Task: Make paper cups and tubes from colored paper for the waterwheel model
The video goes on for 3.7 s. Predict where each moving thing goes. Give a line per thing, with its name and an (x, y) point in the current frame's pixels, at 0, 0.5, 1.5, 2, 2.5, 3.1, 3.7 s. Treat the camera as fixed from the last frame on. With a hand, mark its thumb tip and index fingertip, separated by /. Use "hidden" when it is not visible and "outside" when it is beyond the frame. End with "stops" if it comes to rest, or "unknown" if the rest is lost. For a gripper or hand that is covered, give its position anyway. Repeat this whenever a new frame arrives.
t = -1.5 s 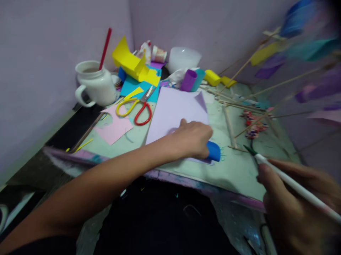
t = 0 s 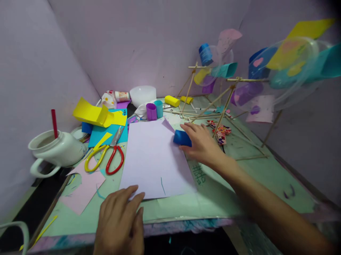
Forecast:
blue paper tube: (183, 138) (183, 125) stops
large lavender paper sheet: (156, 157) (158, 160) (156, 184) (158, 169) (149, 161) (159, 168) (158, 165)
left hand: (134, 209)/(143, 196) (130, 203)/(136, 201) (113, 176)/(130, 157) (114, 145)/(90, 109) (107, 179)/(105, 171) (120, 193)/(125, 187) (114, 184)/(113, 169)
right hand: (182, 147)/(180, 129) (184, 173)/(179, 171) (187, 185)/(185, 188) (199, 157)/(194, 163) (215, 178)/(197, 181) (196, 183)/(201, 192) (194, 178)/(198, 188)

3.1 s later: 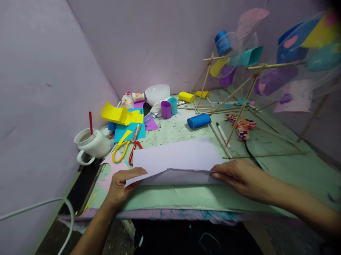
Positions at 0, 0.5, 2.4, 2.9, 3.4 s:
lavender paper offcut: hidden hidden (115, 91) (122, 101) (127, 105)
left hand: (144, 179)/(147, 175) (138, 172)/(136, 160) unknown
right hand: (213, 176)/(219, 186) (212, 171)/(216, 181) (134, 88)/(137, 88) (134, 93)/(138, 92) (158, 108)/(164, 114)

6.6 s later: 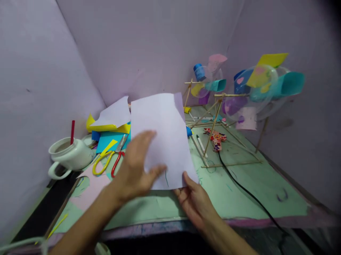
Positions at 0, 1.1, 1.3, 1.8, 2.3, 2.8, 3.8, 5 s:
large lavender paper sheet: (161, 142) (163, 163) (163, 163) (164, 150) (157, 108) (150, 115) (161, 173) (166, 168)
left hand: (159, 162)/(154, 132) (153, 203)/(155, 184) (141, 172)/(139, 163) (137, 149)/(135, 148) (127, 125)/(127, 126) (127, 143)/(127, 144) (136, 186)/(131, 198) (136, 193)/(155, 180)
right hand: (181, 171)/(179, 164) (186, 170)/(182, 162) (179, 160)/(177, 156) (180, 145)/(177, 141) (184, 120)/(182, 122) (189, 134)/(188, 140) (193, 177)/(193, 179) (150, 182)/(149, 164)

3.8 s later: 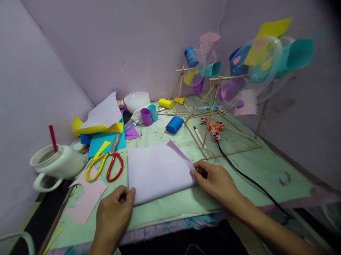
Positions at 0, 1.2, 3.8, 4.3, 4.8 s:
large lavender paper sheet: (159, 171) (164, 165) (162, 169) (163, 169) (161, 167)
left hand: (133, 189)/(129, 202) (134, 195)/(154, 179) (138, 180)/(135, 197) (138, 171)/(138, 182) (137, 172)/(137, 182)
right hand: (193, 171)/(192, 173) (147, 182)/(145, 163) (194, 160)/(200, 174) (188, 153)/(191, 160) (187, 151)/(188, 152)

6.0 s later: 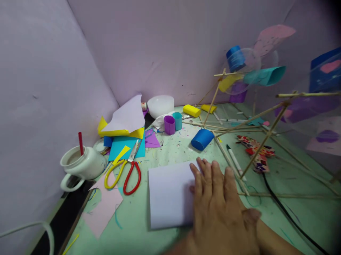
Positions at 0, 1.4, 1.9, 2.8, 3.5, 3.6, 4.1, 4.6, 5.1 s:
large lavender paper sheet: (176, 194) (182, 192) (187, 182) (187, 210) (179, 215) (176, 221) (177, 170) (183, 189) (187, 161)
left hand: (246, 207)/(223, 169) (195, 231)/(193, 194) (169, 212)/(174, 192) (175, 184)/(167, 170) (168, 200)/(168, 196) (166, 205)/(165, 203) (151, 176)/(150, 169) (153, 175)/(151, 169) (172, 181)/(171, 184)
right hand: (196, 186)/(185, 170) (204, 194)/(198, 174) (312, 209)/(330, 186) (200, 195)/(197, 192) (210, 179)/(206, 180) (208, 190)/(205, 188) (207, 175)/(204, 169) (210, 175)/(209, 171) (216, 165)/(216, 159)

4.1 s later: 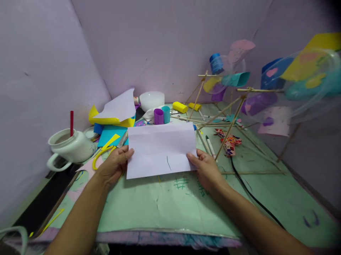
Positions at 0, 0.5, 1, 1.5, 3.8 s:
large lavender paper sheet: (161, 150) (165, 165) (170, 143) (166, 145) (174, 205)
left hand: (138, 152)/(137, 149) (139, 152)/(139, 150) (155, 158)/(155, 162) (153, 157)/(150, 163) unknown
right hand: (186, 154)/(184, 152) (188, 153)/(188, 152) (194, 146)/(194, 142) (191, 146)/(190, 145) (224, 192)/(221, 182)

